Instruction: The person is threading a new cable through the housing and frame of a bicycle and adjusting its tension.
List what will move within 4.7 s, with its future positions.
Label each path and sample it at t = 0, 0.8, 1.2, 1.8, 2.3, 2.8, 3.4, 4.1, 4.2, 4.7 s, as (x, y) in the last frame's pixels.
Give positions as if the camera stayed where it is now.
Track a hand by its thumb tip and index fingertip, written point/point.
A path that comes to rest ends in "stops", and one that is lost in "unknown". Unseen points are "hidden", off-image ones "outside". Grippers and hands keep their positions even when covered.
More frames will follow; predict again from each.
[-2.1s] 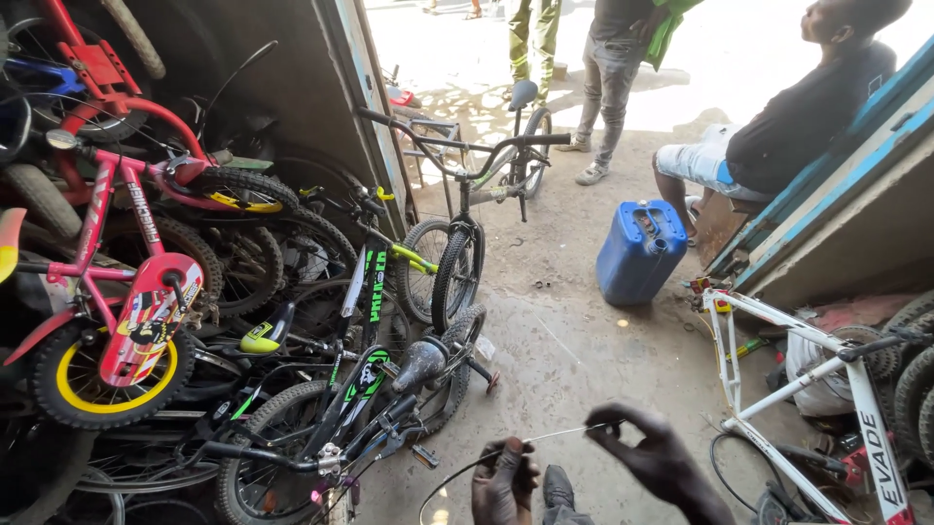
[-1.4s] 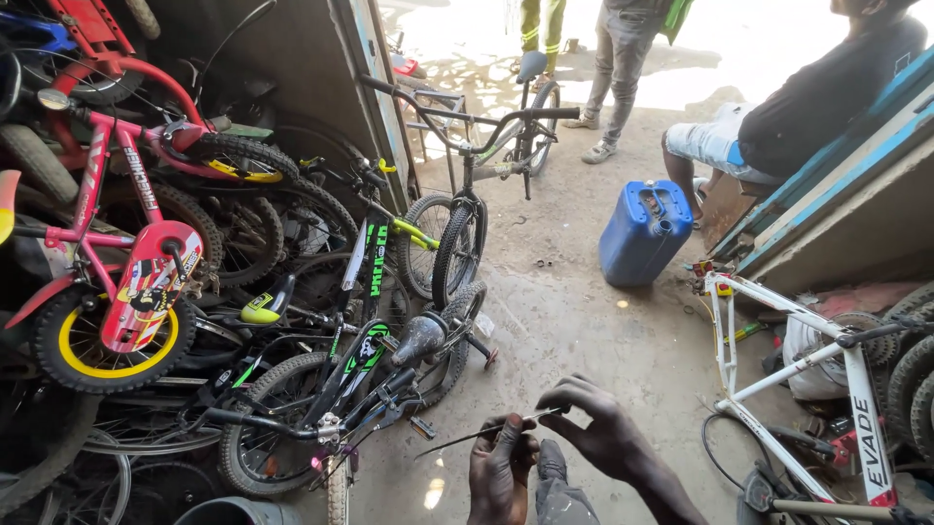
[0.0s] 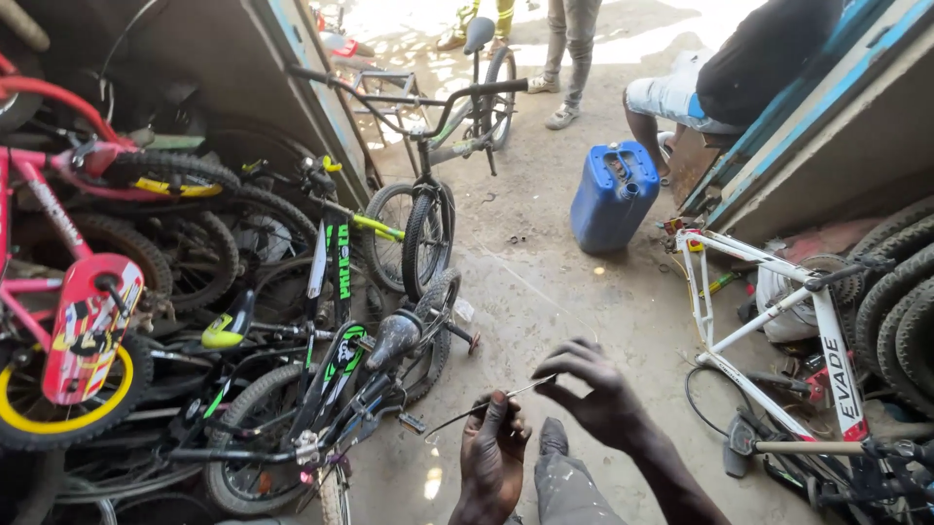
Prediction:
black cable housing: (455, 419) (533, 296) (573, 267) (570, 257) (557, 250) (548, 248) (531, 254) (528, 260) (528, 256) (512, 251)
thin silver brake cable: (528, 386) (619, 242) (656, 220) (651, 214) (643, 203) (634, 200) (605, 200) (611, 124) (587, 134) (557, 162)
left hand: (500, 395)/(500, 400) (571, 280)/(569, 283) (607, 256)/(605, 259) (608, 246)/(608, 250) (591, 238)/(594, 244) (583, 240)/(581, 244) (560, 242)/(560, 247) (560, 244)/(563, 248) (562, 239)/(567, 245) (520, 221)/(529, 225)
right hand: (531, 390)/(536, 382) (627, 237)/(635, 233) (664, 221)/(668, 215) (657, 212)/(661, 213) (652, 200)/(659, 195) (648, 198)/(653, 189) (613, 199)/(620, 191) (610, 192)/(614, 190) (599, 195)/(600, 199) (590, 176)/(592, 169)

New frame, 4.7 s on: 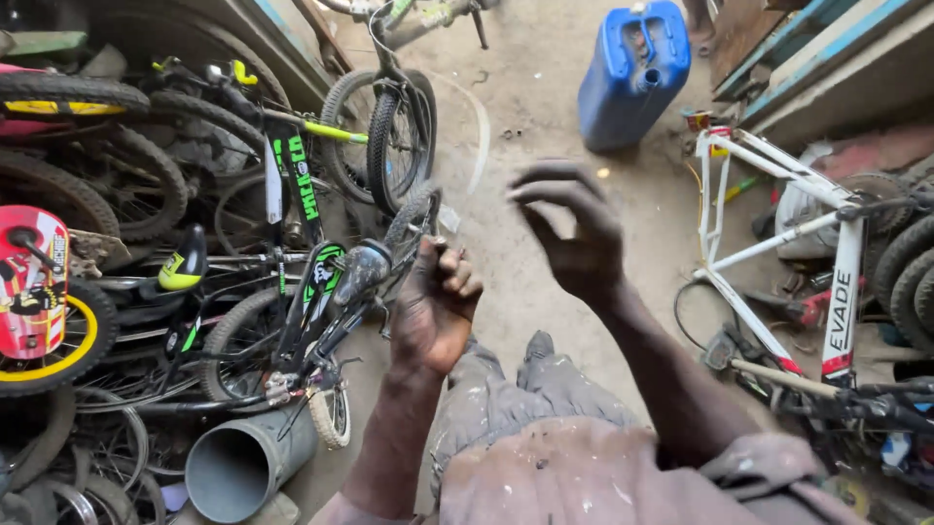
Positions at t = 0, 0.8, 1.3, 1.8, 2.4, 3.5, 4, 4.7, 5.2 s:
black cable housing: (413, 284) (443, 322) (451, 317) (390, 303) (391, 190) (425, 127) (435, 147) (408, 109) (406, 151)
thin silver brake cable: (483, 146) (350, 123) (361, 165) (330, 125) (339, 26) outside outside outside outside
left hand: (428, 239)/(440, 244) (400, 252)/(409, 221) (437, 261)/(482, 258) (376, 227)/(409, 222) (385, 160)/(411, 162) (412, 96)/(439, 96) (411, 81)/(438, 84) (346, 43)/(370, 38) (282, 43)/(281, 24)
right hand: (510, 201)/(510, 195) (432, 297)/(417, 290) (402, 206)/(391, 191) (355, 192)/(353, 187) (352, 113)/(358, 122) (388, 51)/(389, 74) (378, 35)/(375, 60) (404, 68)/(385, 73) (505, 190)/(515, 196)

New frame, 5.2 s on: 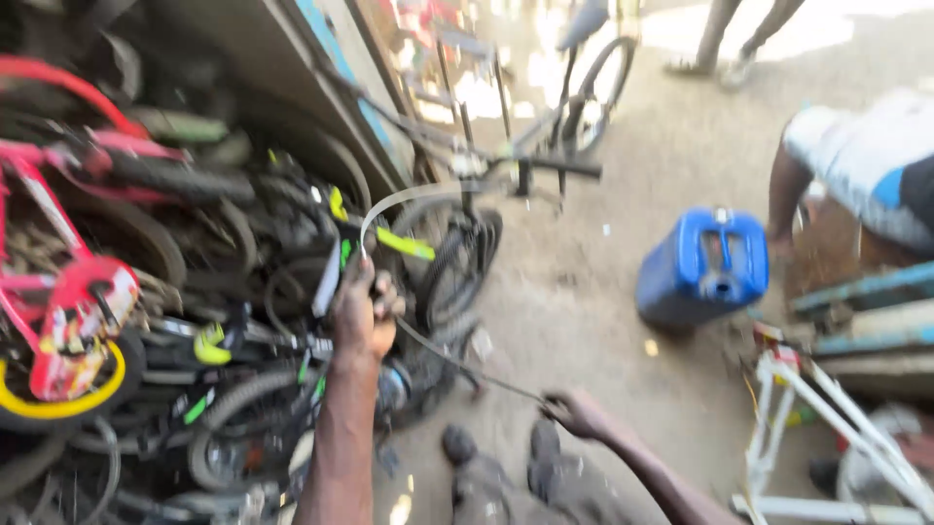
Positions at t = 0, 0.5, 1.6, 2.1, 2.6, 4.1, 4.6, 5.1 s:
black cable housing: (452, 360) (482, 317) (482, 397) (468, 395) (371, 361) (354, 260) (392, 273) (392, 265)
thin silver brake cable: (382, 206) (391, 127) (382, 185) (628, 448) (630, 401) (641, 497) (659, 429) (639, 350)
left hand: (368, 259)/(374, 239) (506, 326)/(520, 320) (372, 280)/(384, 266) (423, 365)/(421, 339) (334, 337)/(344, 331) (369, 270)/(355, 241) (451, 331)/(438, 302) (479, 304)/(475, 294)

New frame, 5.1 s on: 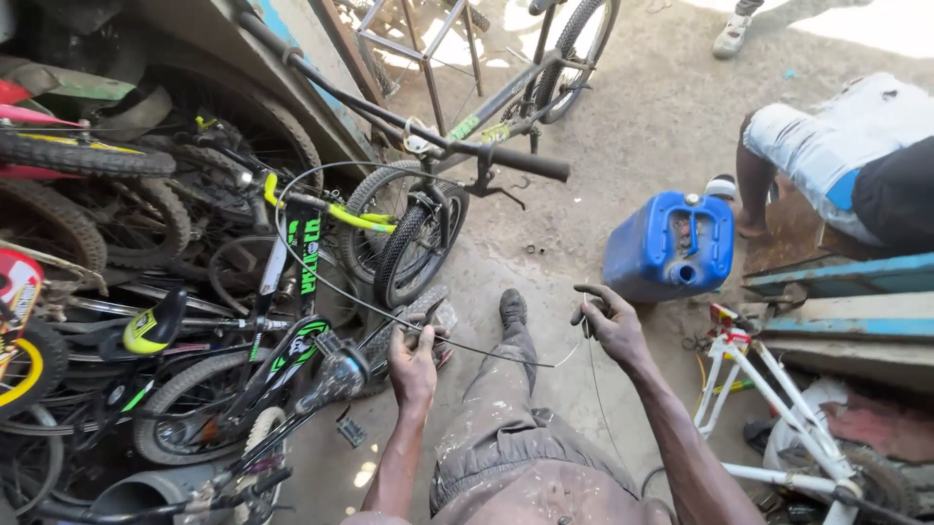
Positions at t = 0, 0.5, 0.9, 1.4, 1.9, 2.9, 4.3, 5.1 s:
black cable housing: (328, 286) (349, 247) (373, 267) (493, 248) (520, 194) (545, 214) (547, 230) (496, 219)
thin silver brake cable: (595, 379) (612, 237) (578, 128) (514, 34) (565, 124) (568, 143) (486, 157) (478, 166)
left hand: (428, 328)/(424, 316) (478, 254)/(476, 252) (484, 243)/(476, 240) (512, 236)/(503, 237) (521, 188)/(517, 188) (574, 196)/(574, 200) (516, 215)/(510, 211) (508, 204)/(511, 207)
right hand: (583, 304)/(575, 287) (587, 151)/(577, 147) (564, 93)/(545, 90) (540, 71)/(543, 80) (549, 160)/(545, 170) (568, 153)/(562, 160) (499, 140)/(496, 140) (493, 146)/(486, 143)

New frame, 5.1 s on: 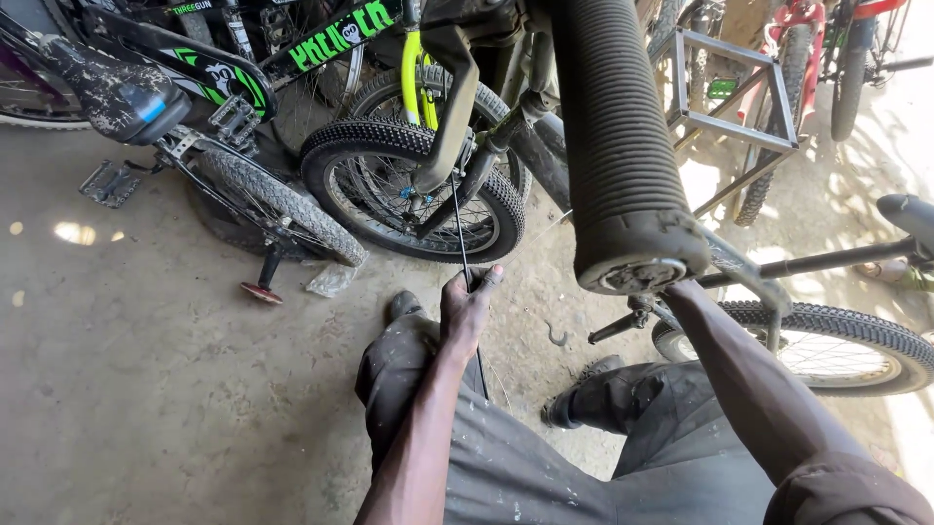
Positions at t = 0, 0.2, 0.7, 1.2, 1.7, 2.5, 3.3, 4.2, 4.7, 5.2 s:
black cable housing: (464, 255) (464, 255) (483, 379) (453, 239) (386, 212) (481, 167) (528, 183) (486, 185) (525, 186) (525, 186)
thin silver brake cable: (555, 225) (551, 225) (555, 231) (632, 243) (761, 388) (673, 247) (657, 265) (667, 260) (667, 262) (729, 330)
left hand: (499, 267)/(497, 280) (499, 268)/(497, 280) (505, 268)/(501, 281) (512, 243)/(508, 235) (457, 228)/(466, 213) (491, 161)/(493, 152) (541, 165)/(534, 148) (469, 164)/(462, 151) (672, 300)/(679, 298) (618, 287)/(618, 286)
right hand: (597, 235)/(597, 223) (597, 239)/(598, 227) (618, 248)/(619, 223) (666, 291)/(669, 285) (863, 497)/(854, 494) (687, 275)/(680, 256) (678, 289)/(678, 293) (683, 280)/(677, 271) (663, 306)/(657, 308) (760, 331)/(760, 326)

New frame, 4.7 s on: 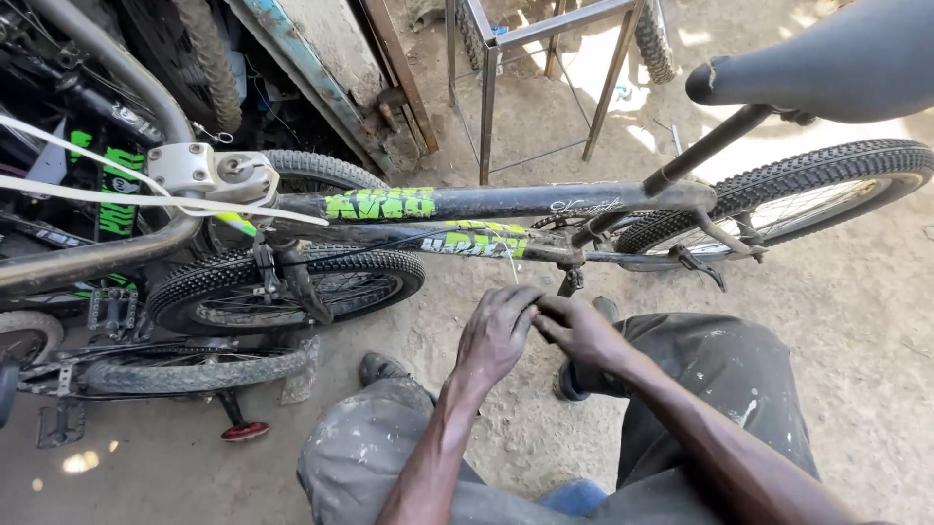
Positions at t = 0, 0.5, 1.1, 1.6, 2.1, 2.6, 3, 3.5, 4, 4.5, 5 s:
thin silver brake cable: (512, 265) (629, 287) (506, 300) (456, 292) (417, 294) (413, 299) (417, 294) (449, 296) (471, 285) (486, 280) (676, 293)
left hand: (534, 309)/(546, 297) (479, 319)/(478, 318) (456, 329)/(460, 326) (400, 351)/(407, 346) (376, 351)/(383, 343) (378, 355)/(385, 342) (382, 352)/(390, 336) (412, 347)/(419, 329) (434, 334)/(442, 321) (472, 324)/(475, 314) (538, 267)/(535, 252)
right hand: (530, 318)/(528, 320) (660, 273)/(658, 265) (597, 279)/(590, 270) (550, 244)/(545, 239) (516, 230)/(509, 225) (513, 232)/(503, 227) (514, 238)/(505, 233) (545, 252)/(536, 242) (542, 246)/(534, 236) (616, 278)/(609, 266) (805, 351)/(804, 357)

